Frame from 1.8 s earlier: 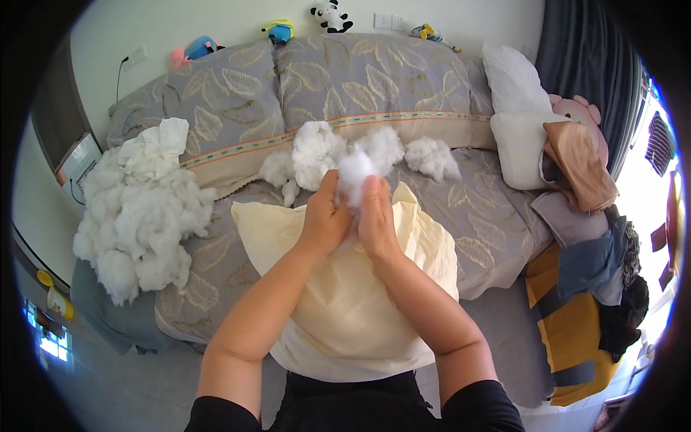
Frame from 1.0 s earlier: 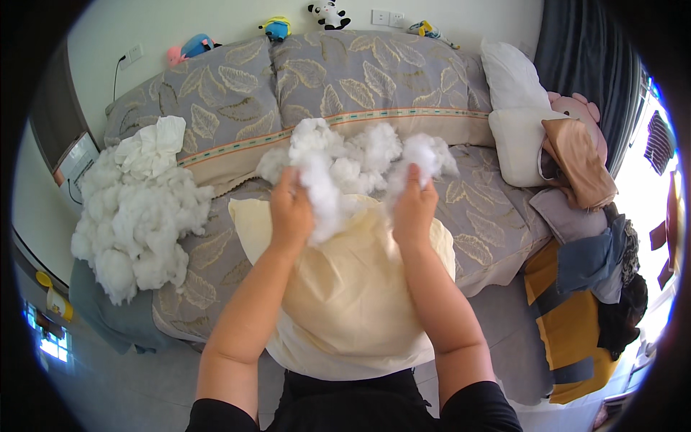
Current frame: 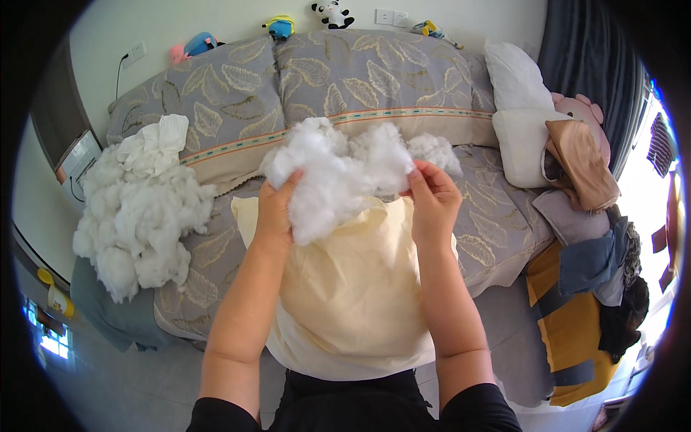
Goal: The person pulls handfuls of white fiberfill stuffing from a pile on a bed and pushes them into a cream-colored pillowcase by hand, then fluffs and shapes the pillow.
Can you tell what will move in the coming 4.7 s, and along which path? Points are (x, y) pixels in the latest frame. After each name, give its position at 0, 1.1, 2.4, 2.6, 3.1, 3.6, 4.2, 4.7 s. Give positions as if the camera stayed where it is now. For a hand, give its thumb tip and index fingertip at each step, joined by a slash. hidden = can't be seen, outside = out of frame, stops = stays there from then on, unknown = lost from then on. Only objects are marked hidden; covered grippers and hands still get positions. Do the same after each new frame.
white fiberfill clump: (322, 188) (346, 187) (325, 197) (350, 196) (367, 183) (370, 198) (364, 192) (367, 186)
left hand: (306, 171)/(306, 161) (331, 176)/(327, 169) (309, 183)/(313, 169) (338, 193)/(345, 179) (346, 193)/(350, 179) (340, 206)/(351, 191) (327, 181)/(327, 177) (311, 166)/(305, 165)
right hand: (404, 171)/(401, 166) (367, 190)/(373, 175) (390, 185)/(395, 173) (351, 206)/(357, 181) (369, 197)/(371, 185) (368, 206)/(371, 185) (382, 196)/(388, 175) (387, 193)/(392, 171)

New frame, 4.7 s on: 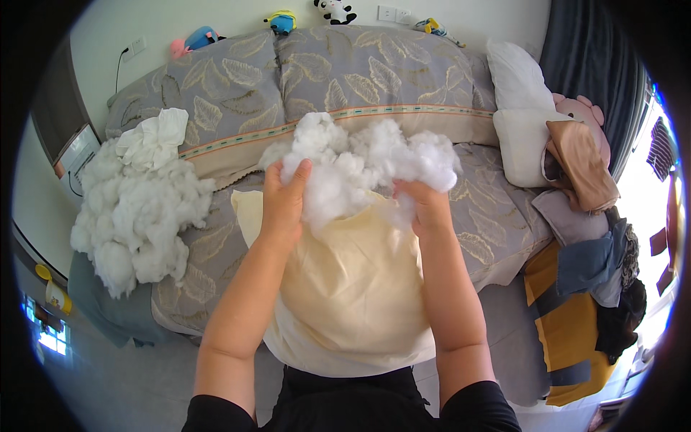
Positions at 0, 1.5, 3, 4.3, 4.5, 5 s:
white fiberfill clump: (367, 181) (361, 177) (425, 171) (371, 183) (373, 174) (378, 175)
left hand: (310, 161)/(304, 160) (332, 195)/(336, 178) (299, 162)/(300, 162) (352, 188)/(339, 166) (319, 175)/(309, 159) (353, 205)/(353, 184)
right hand: (387, 189)/(392, 166) (358, 200)/(363, 174) (409, 175)/(419, 154) (380, 188)/(384, 165) (402, 179)/(410, 160) (374, 186)/(380, 161)

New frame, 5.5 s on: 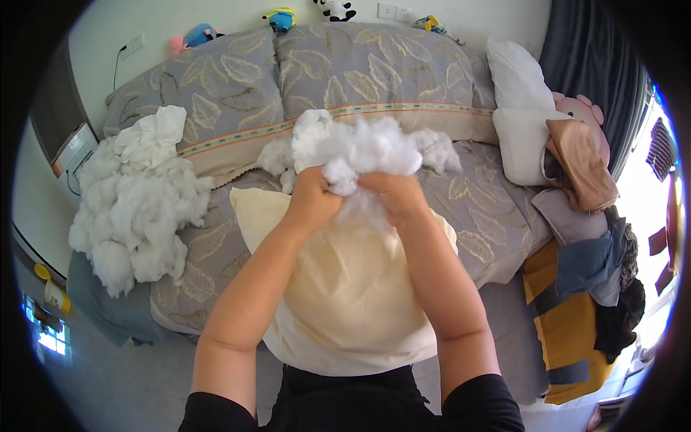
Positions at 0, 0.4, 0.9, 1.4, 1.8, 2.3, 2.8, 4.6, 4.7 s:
white fiberfill clump: (369, 160) (345, 178) (346, 203) (347, 226) (351, 237) (351, 237) hidden hidden hidden
white fiberfill clump: (354, 173) (354, 173) (354, 173) (354, 173) (354, 173) (349, 168) (335, 137) (341, 167) (343, 167)
left hand: (345, 183)/(351, 173) (347, 248)/(339, 243) (335, 244)/(332, 237) (334, 246)/(329, 244) (332, 260)/(329, 259) (336, 260)/(336, 257) (329, 143)/(319, 126) (309, 175)/(309, 167) (303, 172)/(306, 166)
right hand: (364, 173)/(368, 147) (344, 199)/(347, 174) (346, 244)/(330, 227) (351, 255)/(345, 253) (361, 191)/(361, 181) (350, 183)/(355, 175) (349, 180)/(345, 161) (370, 181)/(372, 168) (381, 178)/(383, 164)

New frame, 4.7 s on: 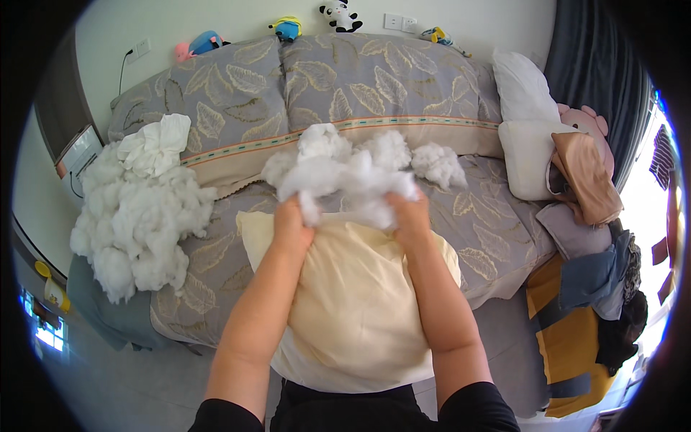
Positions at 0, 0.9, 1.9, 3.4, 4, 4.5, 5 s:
white fiberfill clump: (348, 188) (356, 176) (333, 186) (368, 200) (358, 203) (362, 223) (377, 235)
left hand: (307, 189)/(310, 183) (335, 178)/(335, 164) (334, 192)/(331, 180) (347, 201)/(337, 175) (345, 209)/(333, 185) (351, 238)/(345, 218) (354, 259)/(345, 231)
right hand: (386, 197)/(388, 184) (387, 179)/(387, 177) (375, 199)/(375, 194) (399, 212)/(393, 189) (371, 222)/(376, 202) (372, 237)/(377, 217) (380, 244)/(389, 223)

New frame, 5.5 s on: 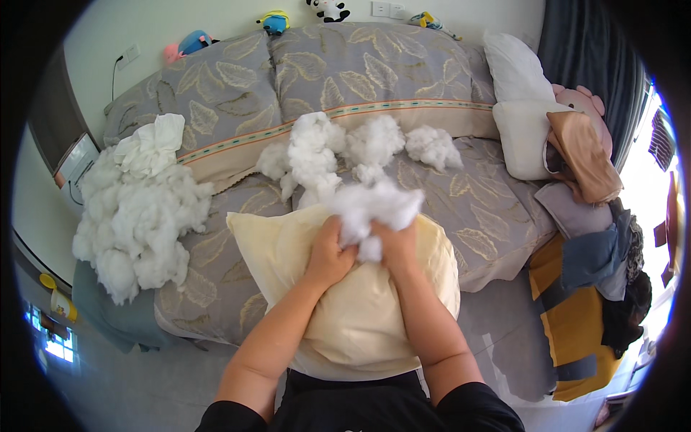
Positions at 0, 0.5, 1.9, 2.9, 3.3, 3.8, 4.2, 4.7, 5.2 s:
white fiberfill clump: (374, 210) (375, 186) (375, 177) (366, 180) (359, 163) (398, 158) (337, 250) (347, 230) (344, 246)
left hand: (348, 241)/(347, 219) (333, 175)/(331, 167) (352, 185)/(349, 182) (355, 195)/(352, 189) (342, 185)/(346, 177) (345, 230)/(342, 211) (330, 290)/(333, 289) (320, 267)/(318, 261) (329, 268)/(320, 255)
right hand: (373, 219)/(382, 202) (386, 203)/(397, 173) (390, 195)/(393, 165) (369, 204)/(378, 177) (365, 200)/(372, 171) (398, 174)/(409, 144) (351, 288)/(339, 285) (369, 239)/(357, 216) (369, 255)/(364, 239)

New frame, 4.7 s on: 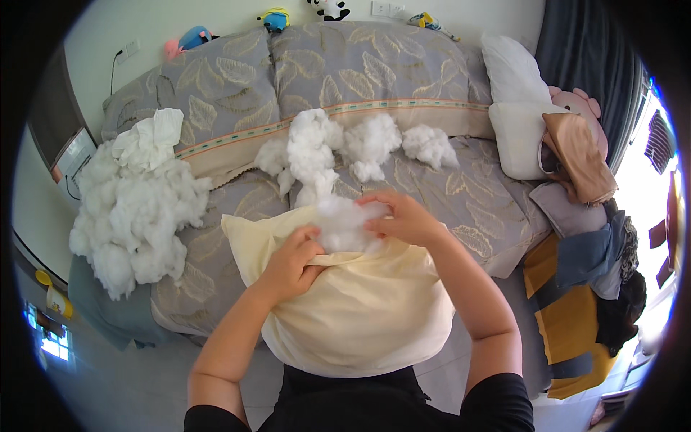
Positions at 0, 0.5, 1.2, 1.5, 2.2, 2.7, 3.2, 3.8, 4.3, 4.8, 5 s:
cream pillowcase: (354, 294) (352, 288) (345, 283) (358, 293) outside outside (359, 295) (361, 276) (364, 265) (347, 285) (338, 283)
white fiberfill clump: (348, 224) (343, 239) hidden hidden hidden hidden hidden hidden hidden hidden hidden
left hand: (321, 260)/(319, 254) (328, 261)/(319, 249) (331, 270)/(328, 235) (317, 264)/(308, 209) (173, 153)/(138, 194) (167, 57)/(119, 112) (352, 314)/(351, 259) (355, 277)/(355, 262) (366, 252)/(361, 237) (319, 315)/(305, 293) (314, 277)/(304, 269)
right hand: (369, 233)/(357, 210) (368, 249)/(364, 233) (372, 267)/(371, 252) (386, 254)/(405, 204) (433, 208)/(457, 146) (462, 105)/(489, 125) (363, 273)/(369, 271) (363, 260)/(363, 257) (367, 245)/(368, 242) (383, 349)/(395, 285) (359, 300)/(362, 265)

